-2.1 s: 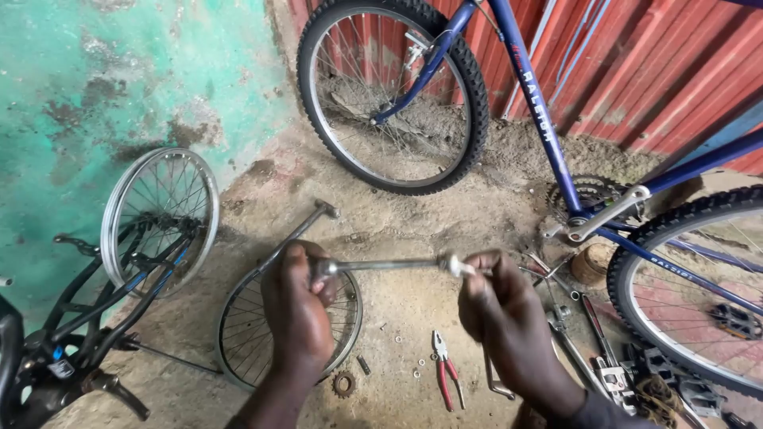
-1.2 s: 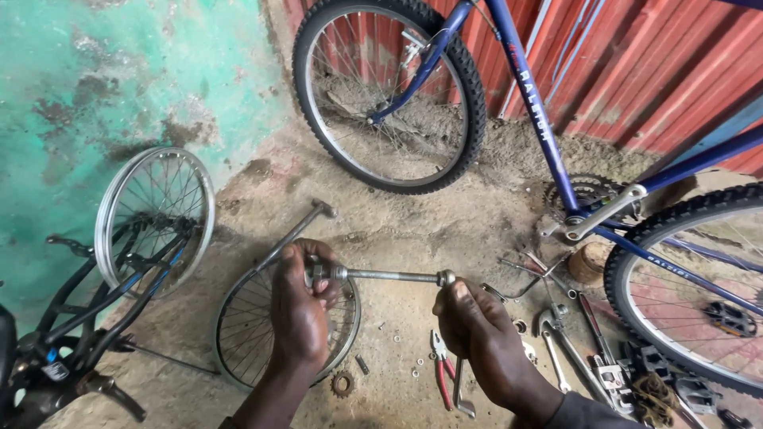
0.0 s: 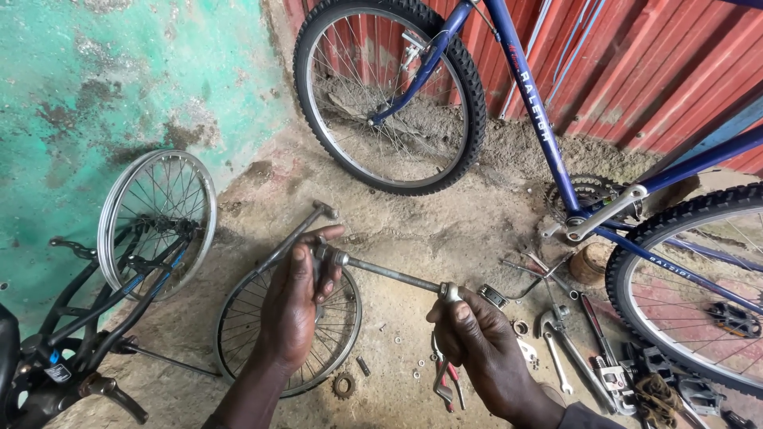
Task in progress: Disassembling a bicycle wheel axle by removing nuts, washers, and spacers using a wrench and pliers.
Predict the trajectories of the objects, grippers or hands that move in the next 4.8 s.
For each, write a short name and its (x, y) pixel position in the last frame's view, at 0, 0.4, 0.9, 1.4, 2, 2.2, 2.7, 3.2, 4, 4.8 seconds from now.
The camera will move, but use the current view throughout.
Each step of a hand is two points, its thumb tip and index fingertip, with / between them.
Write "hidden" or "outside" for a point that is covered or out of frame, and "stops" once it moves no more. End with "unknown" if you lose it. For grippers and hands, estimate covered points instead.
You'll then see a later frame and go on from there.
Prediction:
steel wheel axle with nuts: (391, 274) (392, 275) (389, 276) (390, 290) (402, 287) (403, 287) (398, 291) (398, 299) (375, 296) (397, 318)
L-shaped socket wrench: (446, 363) (451, 346) (441, 347) (457, 354) (458, 350) (452, 357) (458, 353) (464, 341) (473, 303) (476, 390)
small open-end wrench: (320, 286) (321, 285) (322, 282) (326, 277) (342, 274) (344, 274) (342, 278) (340, 287) (323, 328) hidden
left hand: (300, 250)/(342, 232) (301, 250)/(347, 236) (306, 254)/(349, 253) (315, 256)/(353, 259) (320, 257)/(369, 256) (322, 258)/(370, 254) (325, 256)/(367, 265) (326, 255)/(358, 277) (309, 257)/(332, 274) (372, 290)/(381, 311)
right hand: (459, 302)/(431, 321) (458, 308)/(432, 323) (462, 308)/(429, 322) (435, 322)/(437, 281) (441, 314)/(429, 319) (446, 308)/(428, 318) (435, 315)/(423, 324) (427, 322)/(422, 329) (429, 335)/(434, 328) (430, 313)/(405, 343)

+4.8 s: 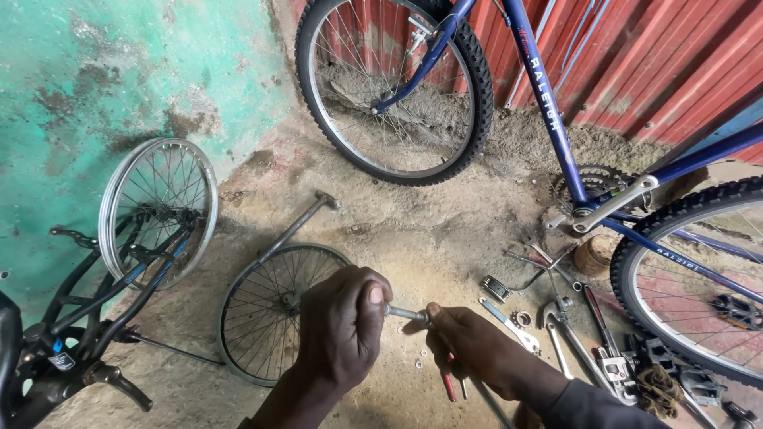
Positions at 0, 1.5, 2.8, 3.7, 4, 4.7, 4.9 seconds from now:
steel wheel axle with nuts: (399, 312) (392, 276) (398, 288) (374, 335) (388, 279) (361, 324) (397, 273)
L-shaped socket wrench: (479, 384) (463, 366) (459, 378) (461, 358) (462, 351) (458, 365) (461, 354)
left hand: (374, 284)/(383, 305) (295, 250)/(346, 265) (335, 266)/(368, 280) (370, 271)/(382, 300) (269, 258)/(340, 256) (295, 236)/(344, 273) (298, 256)/(358, 258)
right hand: (433, 307)/(407, 336) (452, 295)/(439, 295) (455, 297)/(425, 314) (380, 418)/(385, 398) (466, 313)/(436, 313) (417, 410)/(437, 415) (473, 289)/(438, 307)

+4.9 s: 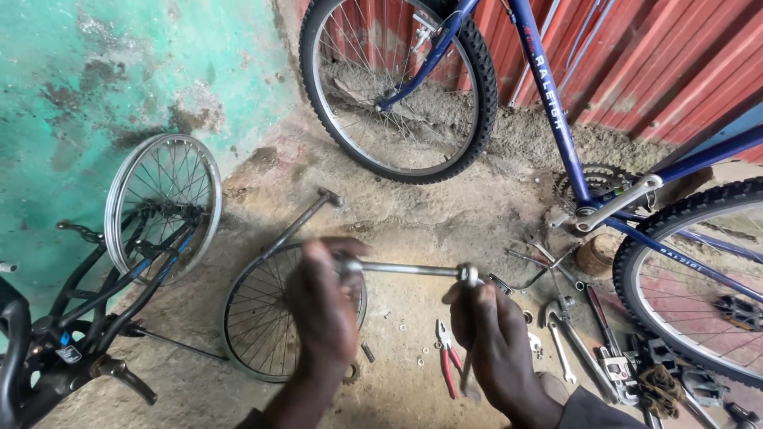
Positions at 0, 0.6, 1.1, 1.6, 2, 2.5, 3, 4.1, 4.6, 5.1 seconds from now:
steel wheel axle with nuts: (405, 269) (398, 269) (374, 334) (403, 325) (407, 263) (376, 333) (413, 287) (409, 270) (408, 320) (379, 332)
L-shaped socket wrench: (469, 352) (476, 334) (481, 366) (485, 353) (487, 343) (490, 378) (485, 385) (479, 352) stops
left hand: (307, 251)/(367, 254) (296, 237)/(356, 252) (325, 245)/(372, 285) (400, 296)/(408, 314) (304, 262)/(370, 245) (327, 254)/(373, 288) (365, 287)/(400, 282) (303, 267)/(361, 269) (382, 336)/(380, 333) (303, 262)/(354, 292)
right hand: (482, 287)/(446, 304) (467, 307)/(446, 320) (403, 421)/(430, 423) (423, 349)/(427, 367) (478, 287)/(456, 294) (406, 428)/(426, 427) (464, 288)/(432, 316) (480, 288)/(464, 310) (432, 323)/(458, 357) (416, 410)/(465, 410)

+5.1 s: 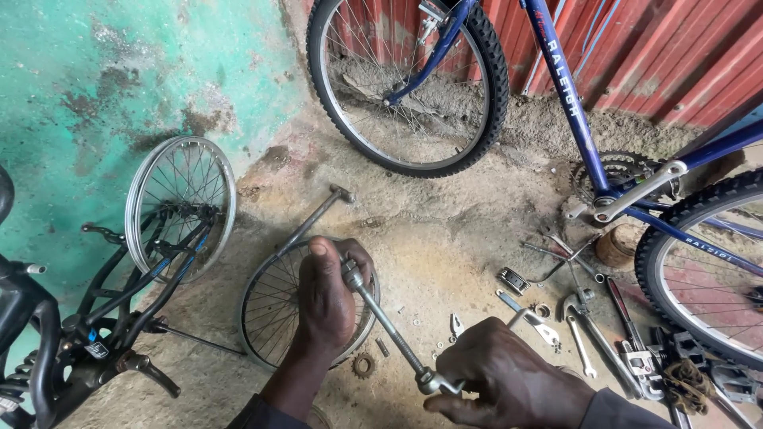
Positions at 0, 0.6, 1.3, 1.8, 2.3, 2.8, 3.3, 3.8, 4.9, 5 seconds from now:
steel wheel axle with nuts: (387, 325) (402, 279) (417, 311) (418, 270) (408, 276) (412, 285) (404, 308) (446, 254) (432, 339) (439, 339)
L-shaped socket wrench: (489, 343) (465, 374) (518, 404) (485, 373) (494, 383) (501, 386) (458, 388) (457, 321) hidden hidden
small open-end wrench: hidden hidden hidden (375, 294) (374, 302) (377, 308) (382, 323) (389, 301) hidden hidden
left hand: (309, 256)/(362, 286) (369, 266)/(368, 284) (430, 295)/(397, 299) (407, 268)/(397, 268) (407, 280)/(393, 248) (404, 275)/(398, 284) (422, 298)/(410, 281) (423, 298)/(430, 265) (421, 345)/(417, 350) (435, 347)/(431, 335)
right hand: (427, 403)/(476, 404) (479, 294)/(458, 326) (450, 314)/(436, 364) (485, 279)/(472, 312) (478, 288)/(465, 320) (471, 289)/(459, 331) (434, 347)/(428, 410) (456, 317)/(440, 349) (439, 345)/(446, 344) (458, 337)/(470, 348)

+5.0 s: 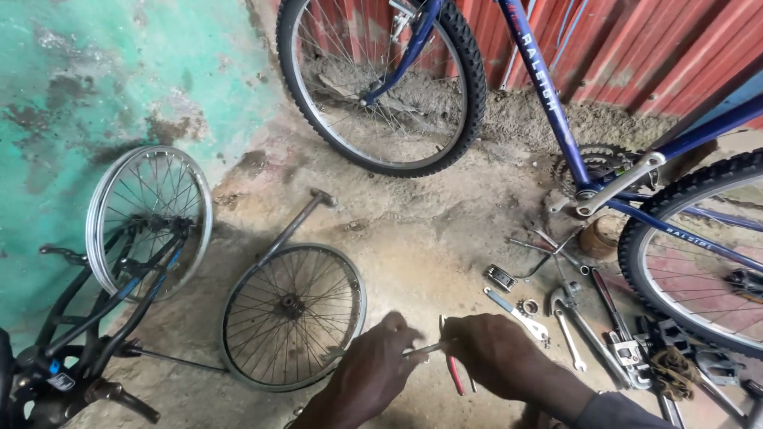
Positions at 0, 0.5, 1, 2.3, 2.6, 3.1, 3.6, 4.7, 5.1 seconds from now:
steel wheel axle with nuts: (426, 349) (432, 302) (399, 291) (422, 292) (409, 300) (365, 291) (376, 304) (403, 289) (403, 287)
small open-end wrench: hidden (384, 337) (364, 328) hidden (411, 361) (431, 354) hidden hidden hidden
left hand: (421, 357)/(417, 345) (401, 309)/(409, 295) (345, 268)/(359, 267) (419, 305)/(420, 310) (404, 294)/(420, 296) (351, 269)/(377, 269) (404, 313)/(414, 310) (393, 282)/(414, 263) (391, 282)/(397, 279)
right hand: (445, 346)/(458, 356) (469, 306)/(468, 322) (450, 325)/(449, 308) (447, 319)/(436, 301) (441, 334)/(406, 358) (435, 363)/(449, 367) (445, 308)/(430, 342) (424, 317)/(418, 353) (420, 313)/(425, 342)

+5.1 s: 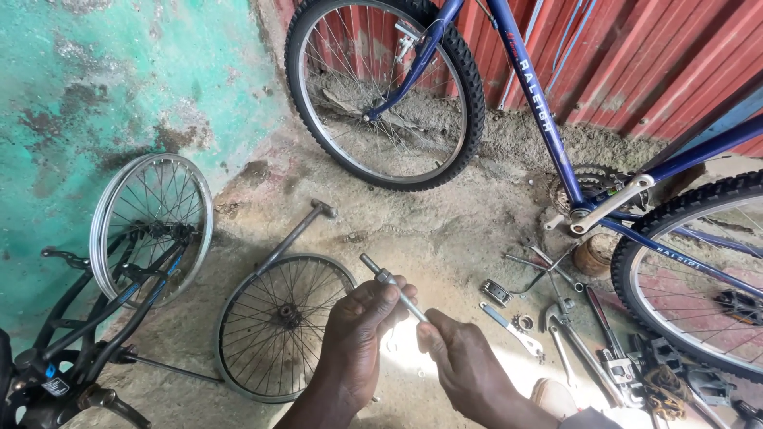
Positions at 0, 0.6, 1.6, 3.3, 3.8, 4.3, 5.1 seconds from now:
steel wheel axle with nuts: (405, 299) (390, 330) (384, 287) hidden hidden hidden (375, 278)
flat dark spanner: hidden hidden hidden hidden outside (492, 311) (412, 301)
left hand: (394, 294)/(399, 292) (413, 336)/(413, 325) (382, 297)/(384, 286) unknown
right hand: (421, 325)/(425, 355) (422, 335)/(425, 328) (489, 291)/(493, 295) outside outside (501, 316)/(487, 305) (424, 317)/(413, 303)

